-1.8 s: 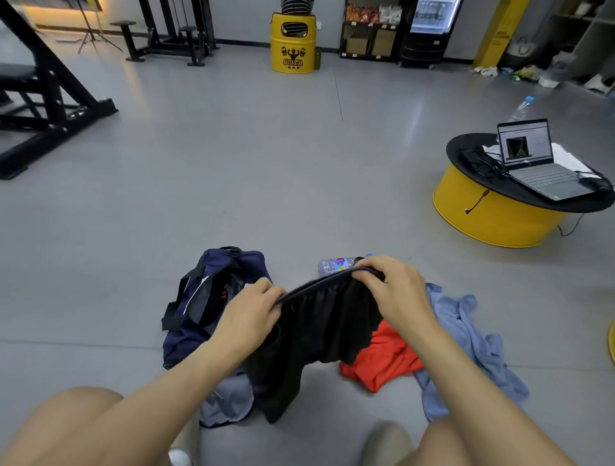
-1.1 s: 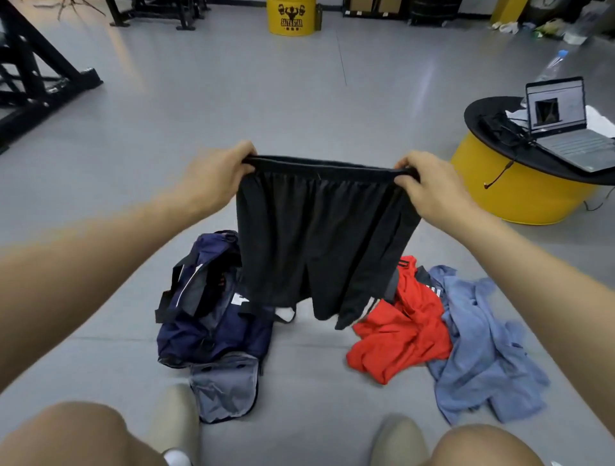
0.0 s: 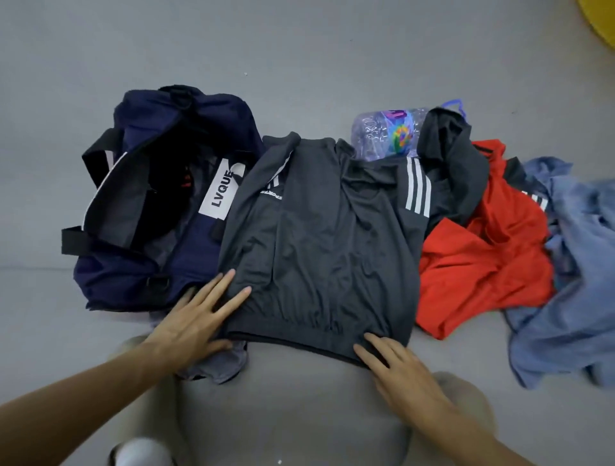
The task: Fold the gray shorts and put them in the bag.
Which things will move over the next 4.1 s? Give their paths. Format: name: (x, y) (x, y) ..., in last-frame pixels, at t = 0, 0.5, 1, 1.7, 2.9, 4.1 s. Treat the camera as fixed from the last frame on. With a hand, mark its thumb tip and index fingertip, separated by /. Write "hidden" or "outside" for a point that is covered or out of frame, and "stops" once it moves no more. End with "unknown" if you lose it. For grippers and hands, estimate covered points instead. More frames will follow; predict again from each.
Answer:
dark gray shorts: (325, 250) (304, 240) (303, 245) (300, 249) (258, 221) (311, 238)
left hand: (231, 350)/(244, 287) (193, 339)/(208, 277) (314, 306)/(331, 259) (338, 353)/(382, 323) (190, 316)/(214, 288) (291, 355)/(300, 316)
right hand: (387, 398)/(361, 353) (347, 390)/(324, 348) (386, 240)/(379, 206) (402, 206)/(410, 176) (258, 347)/(247, 308) (335, 347)/(323, 318)

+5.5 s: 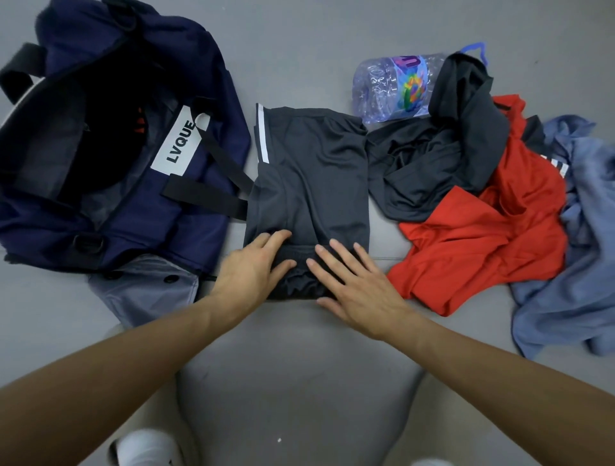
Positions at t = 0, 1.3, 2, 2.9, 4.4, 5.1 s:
dark gray shorts: (309, 202) (309, 217) (305, 228) (304, 233) (290, 252) (144, 170)
left hand: (293, 259)/(288, 232) (287, 265)/(296, 249) (287, 268)/(294, 243) (275, 283)/(292, 242) (285, 231)/(293, 197) (134, 140)/(105, 82)
right hand: (322, 298)/(314, 257) (330, 270)/(318, 240) (338, 268)/(330, 239) (336, 274)/(318, 237) (307, 240)/(301, 199) (150, 149)/(128, 78)

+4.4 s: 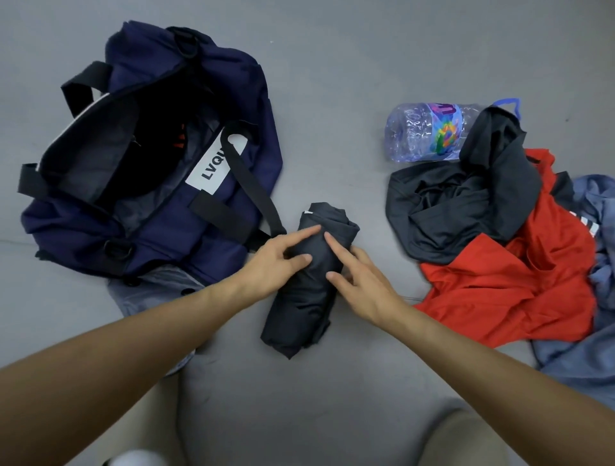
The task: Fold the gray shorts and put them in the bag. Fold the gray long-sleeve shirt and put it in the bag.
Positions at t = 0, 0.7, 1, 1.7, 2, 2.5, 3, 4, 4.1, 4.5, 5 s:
dark gray shorts: (309, 281) (187, 189) (139, 188) (116, 187) (92, 171) (94, 170) (119, 177) hidden hidden hidden hidden
dark gray shirt with white-striped sleeves: (466, 197) (466, 197) (466, 197) (466, 197) (466, 197) (466, 197) (466, 197) (466, 197) (466, 197) (444, 190) (469, 188)
left hand: (307, 259)/(319, 226) (181, 159)/(165, 105) (100, 162)/(118, 137) (30, 199)/(30, 143) (40, 213)/(28, 147) (26, 219)/(4, 145) (34, 222)/(12, 144) (447, 260)/(464, 179) (460, 268)/(481, 194) (457, 260)/(472, 203) (472, 200)/(505, 107)
right hand: (328, 271)/(327, 230) (196, 170)/(186, 103) (160, 170)/(146, 124) (119, 163)/(114, 125) (89, 213)/(84, 169) (87, 183)/(79, 145) (100, 189)/(99, 132) (486, 270)/(514, 218) (488, 274)/(517, 228) (487, 229)/(503, 197) (597, 174)/(596, 130)

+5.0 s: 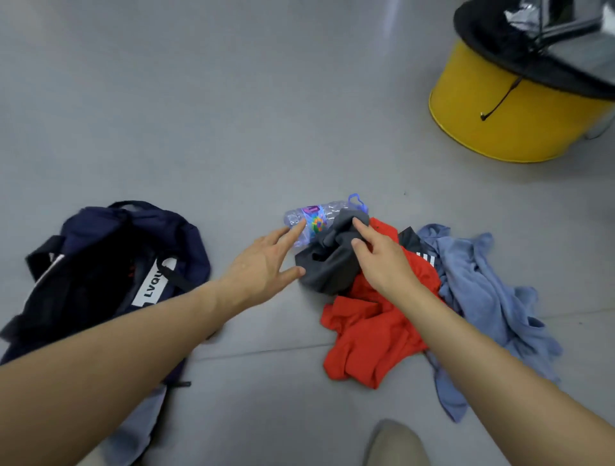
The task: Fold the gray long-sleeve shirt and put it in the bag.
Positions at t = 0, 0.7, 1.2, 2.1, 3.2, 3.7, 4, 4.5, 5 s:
dark gray shirt with white-striped sleeves: (334, 255) (360, 242) (289, 255) (220, 267) (245, 304) (201, 272) (191, 246) (236, 294) (225, 294)
left hand: (302, 267)/(301, 219) (205, 292)/(194, 196) (220, 311)/(193, 227) (77, 158)/(109, 151) (132, 206)/(161, 205) outside outside (152, 243)/(151, 262) (77, 181)/(76, 153)
right hand: (356, 240)/(353, 218) (389, 187)/(361, 181) (272, 177)/(243, 143) (158, 330)/(193, 255) (195, 335)/(203, 287) (221, 273)/(227, 290) (300, 91)/(260, 87) (172, 179)/(144, 161) (233, 341)/(248, 359)

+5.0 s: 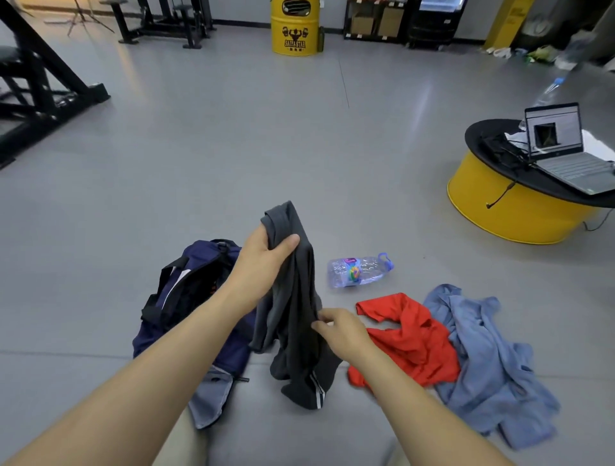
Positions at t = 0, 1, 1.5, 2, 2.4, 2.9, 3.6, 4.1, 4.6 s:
dark gray shirt with white-striped sleeves: (296, 307) (291, 305) (299, 288) (309, 289) (325, 285) (307, 333) (317, 286) (306, 281) (324, 260)
left hand: (295, 234)/(296, 225) (285, 248)/(293, 246) (284, 254)/(260, 233) (313, 275)/(310, 276) (306, 287)/(308, 293) (305, 245)/(308, 252) (332, 300)/(307, 259) (262, 242)/(251, 257) (229, 118)/(236, 123)
right hand: (315, 325)/(325, 334) (312, 290)/(304, 250) (330, 232)/(331, 220) (334, 212)/(331, 197) (360, 213)/(361, 200) (307, 293)/(304, 237) (316, 203)/(329, 224) (369, 197)/(366, 194) (430, 158)/(438, 164)

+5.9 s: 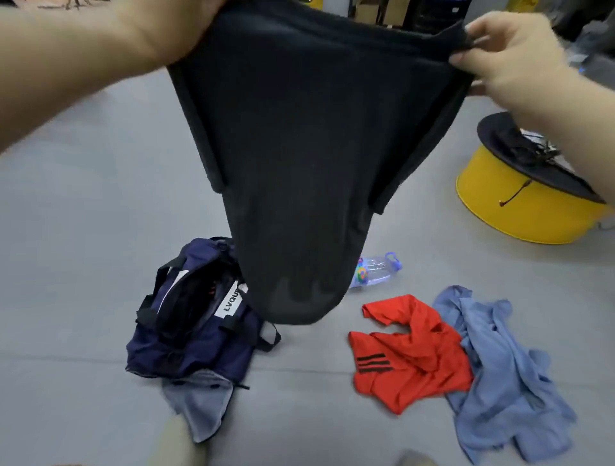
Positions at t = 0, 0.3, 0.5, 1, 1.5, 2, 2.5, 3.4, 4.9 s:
dark gray shirt with white-striped sleeves: (303, 154) (305, 195) (310, 273) (302, 332) (299, 336) (286, 334) (292, 339) (303, 335) (284, 335)
right hand: (454, 55)/(448, 48) (448, 169)/(438, 154) (382, 295)/(375, 290) (350, 424)/(342, 423) (352, 387)/(352, 364) (341, 390)/(347, 365) (364, 395)/(365, 369) (391, 349)/(377, 344) (324, 382)/(321, 360)

